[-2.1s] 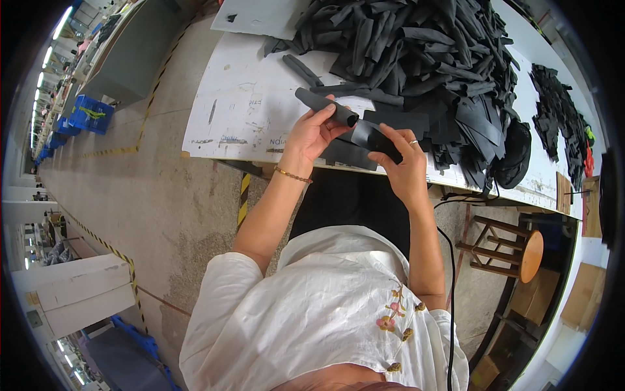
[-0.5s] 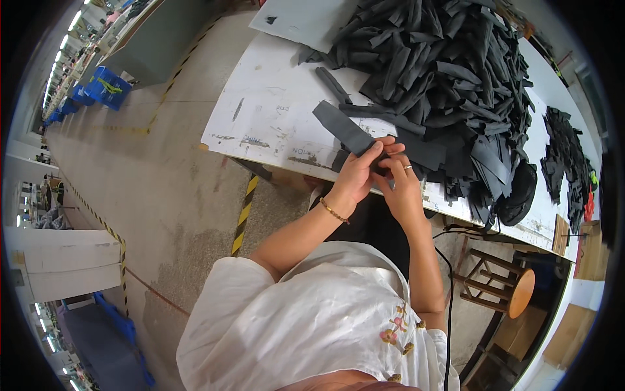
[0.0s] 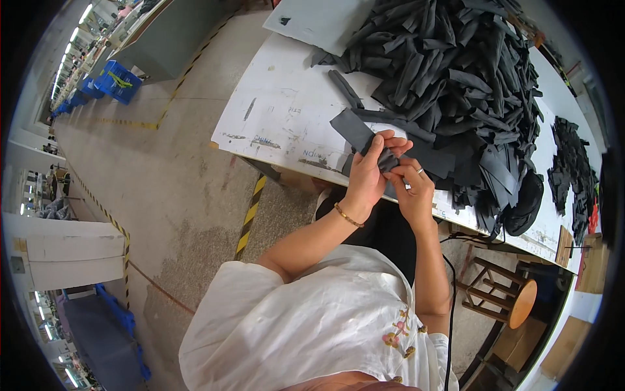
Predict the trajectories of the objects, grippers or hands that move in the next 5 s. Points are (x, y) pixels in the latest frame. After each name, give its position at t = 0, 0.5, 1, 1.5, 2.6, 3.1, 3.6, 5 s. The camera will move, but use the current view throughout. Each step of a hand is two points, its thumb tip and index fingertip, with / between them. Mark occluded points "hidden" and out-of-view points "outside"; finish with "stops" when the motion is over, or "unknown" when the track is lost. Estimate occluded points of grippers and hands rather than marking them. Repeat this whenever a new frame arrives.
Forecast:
dark gray fabric sleeve: (361, 137) (363, 137) (378, 137) (383, 148) (387, 154) (382, 153) (393, 140) (405, 144)
left hand: (377, 135)/(392, 134) (376, 133)/(392, 131) (372, 128)/(389, 121) (349, 128)/(355, 123) (349, 133)/(353, 138) (359, 140)/(364, 148) (364, 119)/(363, 126) (376, 113)/(374, 115)
right hand: (389, 175)/(394, 172) (389, 173)/(393, 169) (397, 158)/(398, 157) (401, 166)/(406, 164) (410, 178)/(408, 165) (404, 167)/(401, 165) (421, 150)/(421, 148) (450, 147)/(456, 136)

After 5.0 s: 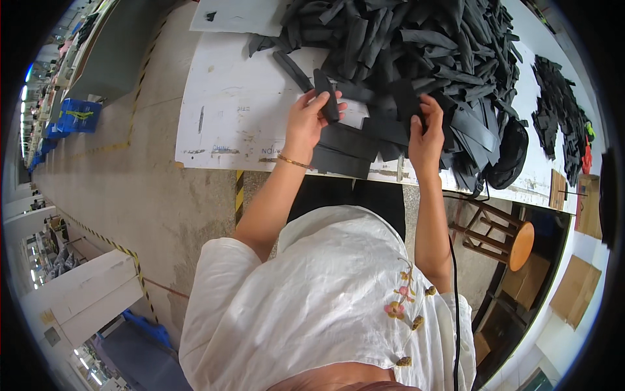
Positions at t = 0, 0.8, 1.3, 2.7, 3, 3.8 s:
dark gray fabric sleeve: (325, 95) (332, 99) (326, 89) (327, 94) (322, 91) (308, 88)
flat black insert strip: (407, 106) (361, 121) (368, 110) (362, 130) (359, 123) (364, 113)
left hand: (327, 92)/(327, 93) (332, 90)/(334, 88) (339, 92)/(331, 81) (351, 96)/(363, 94) (338, 90)/(353, 87) (322, 73)/(336, 67)
right hand: (414, 115)/(420, 103) (374, 133)/(374, 121) (380, 120)/(380, 110) (358, 137)/(361, 121) (364, 137)/(370, 125) (373, 126)/(376, 122)

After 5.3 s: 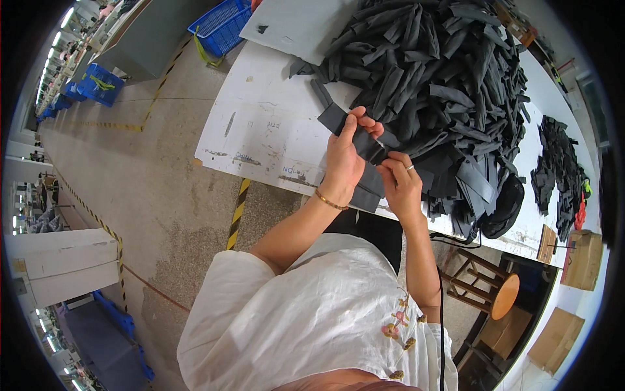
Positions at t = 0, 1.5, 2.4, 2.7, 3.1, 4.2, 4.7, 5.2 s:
dark gray fabric sleeve: (352, 134) (372, 135) (316, 151) (295, 157) stops
dark gray fabric sleeve: (321, 94) (321, 94) (321, 94) (321, 94) (329, 101) (340, 122) (351, 124) (355, 124)
flat black insert strip: hidden hidden (409, 175) (404, 172) (397, 169) (390, 158) (380, 147) (380, 149)
left hand: (350, 115)/(363, 111) (346, 119)/(356, 119) (294, 133)/(297, 128) (268, 132)/(256, 124) (323, 102)/(316, 102) (340, 125)/(340, 118) (350, 125)/(353, 119) (351, 125)/(355, 118)
right hand: (382, 166)/(386, 163) (390, 153)/(388, 153) (339, 155)/(339, 152) (400, 152)/(401, 152) (402, 188)/(403, 175) (384, 168)/(392, 156) (389, 156)/(388, 147) (390, 157)/(387, 150)

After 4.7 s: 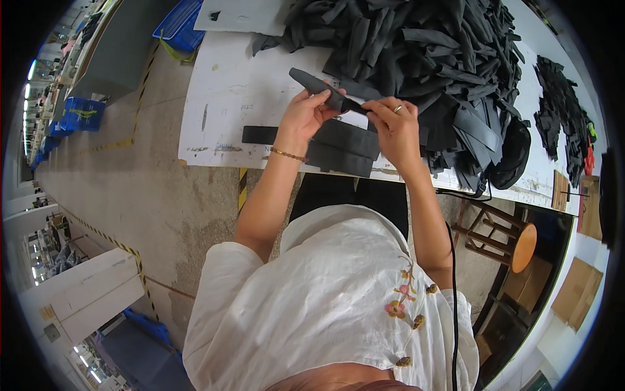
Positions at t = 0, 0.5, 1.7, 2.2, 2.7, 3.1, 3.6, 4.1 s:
dark gray fabric sleeve: (318, 89) (322, 89) (308, 86) (295, 84) (308, 99) (317, 102) stops
flat black insert strip: (357, 108) (358, 110) (352, 127) (349, 124) (354, 130) hidden hidden hidden
left hand: (325, 90)/(328, 83) (326, 90)/(330, 81) (332, 87)/(346, 92) (326, 82)/(343, 85) (331, 94)/(349, 94) (326, 90)/(343, 87) (334, 95)/(349, 92) (332, 94)/(349, 91)
right hand: (372, 115)/(369, 106) (373, 116)/(368, 109) (352, 136)/(357, 122) (353, 139)/(359, 127) (356, 144)/(362, 136) (354, 135)/(360, 129) stops

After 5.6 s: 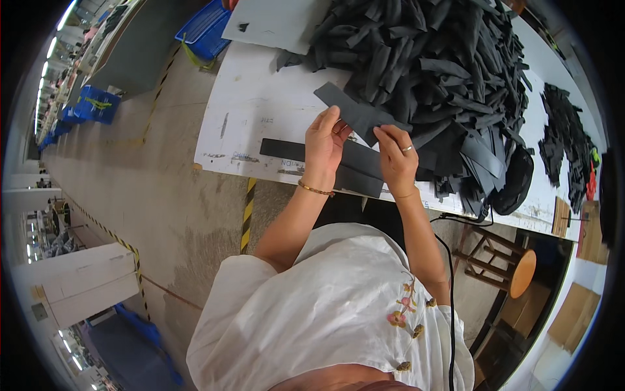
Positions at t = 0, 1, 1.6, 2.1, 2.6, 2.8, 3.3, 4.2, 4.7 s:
dark gray fabric sleeve: (355, 113) (358, 145) (365, 160) (365, 160) (365, 160) (365, 160) (365, 160) hidden hidden
dark gray fabric sleeve: hidden (383, 118) (390, 124) (380, 110) (351, 109) (343, 115) (340, 110) (327, 107) (321, 112)
flat black insert strip: hidden hidden hidden (395, 145) (399, 131) (394, 138) (387, 149) (371, 141) (366, 144)
left hand: (333, 107)/(336, 111) (332, 128)/(331, 122) (382, 127)/(385, 117) (375, 115)/(372, 112) (349, 110)/(353, 107) (344, 116)/(348, 110) (345, 111)/(343, 107) (361, 115)/(357, 105) (346, 116)/(358, 115)
right hand: (384, 140)/(378, 129) (390, 146)/(385, 145) (428, 148)/(428, 141) (405, 156)/(404, 148) (397, 143)/(412, 138) (390, 151)/(402, 147) (387, 162)/(393, 140) (361, 151)/(373, 121) (369, 163)/(373, 149)

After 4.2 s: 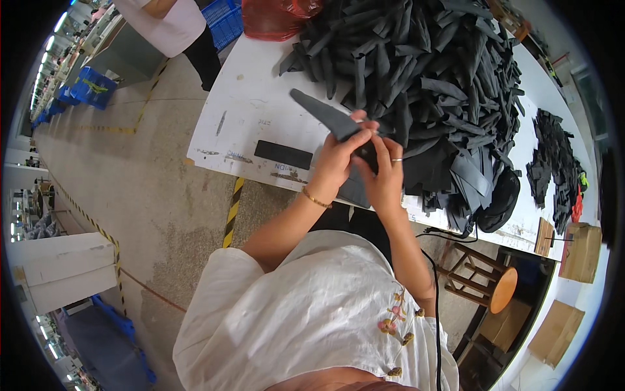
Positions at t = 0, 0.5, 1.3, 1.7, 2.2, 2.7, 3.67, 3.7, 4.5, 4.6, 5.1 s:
dark gray fabric sleeve: (328, 115) (321, 119) (334, 131) (334, 133) (336, 133) (336, 134) (344, 150) (346, 150) (357, 168) stops
left hand: (360, 126)/(357, 116) (345, 126)/(356, 126) (348, 124)/(364, 121) unknown
right hand: (356, 161)/(371, 133) (362, 173)/(368, 160) (364, 165)/(369, 163) (365, 164)/(369, 162) (366, 165)/(372, 163) (367, 163)/(371, 158) (375, 162)/(378, 159) (375, 162)/(378, 159) (412, 178)/(416, 170) (417, 180)/(418, 167) (405, 168)/(404, 159)

